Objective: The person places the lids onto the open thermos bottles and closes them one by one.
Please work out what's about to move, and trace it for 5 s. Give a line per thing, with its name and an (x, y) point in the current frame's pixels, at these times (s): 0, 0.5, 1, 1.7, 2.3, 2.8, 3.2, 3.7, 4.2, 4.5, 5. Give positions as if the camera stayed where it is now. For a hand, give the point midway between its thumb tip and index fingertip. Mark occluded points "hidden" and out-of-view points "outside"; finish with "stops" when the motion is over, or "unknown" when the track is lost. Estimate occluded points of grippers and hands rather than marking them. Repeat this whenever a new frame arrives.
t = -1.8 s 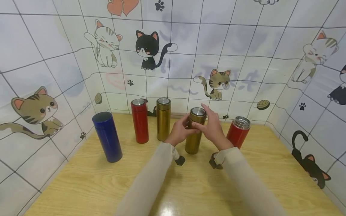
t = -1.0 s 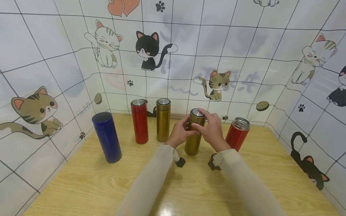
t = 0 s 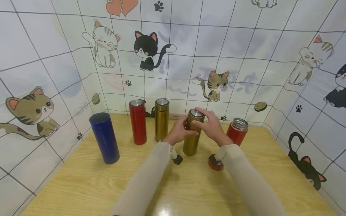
gold thermos bottle: (191, 140) (191, 139) (191, 137) (189, 129) (188, 128) (187, 127) stops
gold thermos lid: (196, 115) (196, 115) (195, 113) (192, 110) (190, 108) (190, 107) stops
red thermos lid: (215, 163) (215, 163) (215, 163) (215, 163) (215, 163) (215, 161) (218, 166) (219, 168) (223, 170) (231, 169) (243, 165)
left hand: (199, 123) (199, 123) (197, 121) (193, 119) (191, 119) (190, 119) (189, 119) (188, 119) (186, 121) (185, 125) (198, 129)
right hand: (196, 115) (195, 114) (198, 113) (205, 132) (208, 149) (209, 159) (214, 167) (218, 170) (223, 172) (231, 172) (243, 167)

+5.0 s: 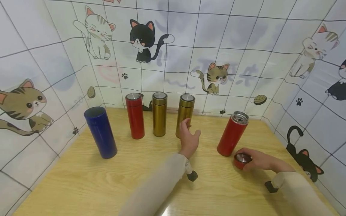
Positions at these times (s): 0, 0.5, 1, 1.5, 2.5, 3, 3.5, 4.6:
red thermos bottle: (232, 133) (232, 133) (232, 133) (234, 132) (234, 136) (233, 139) stops
red thermos lid: (242, 160) (250, 142) (256, 132) (260, 125) (248, 116) (242, 118) stops
left hand: (197, 124) (214, 130) (229, 133) (236, 136) (236, 138) (235, 140) (241, 132) (243, 128)
right hand: (242, 161) (248, 141) (255, 130) (261, 121) (249, 113) (242, 116) (242, 118) (244, 119)

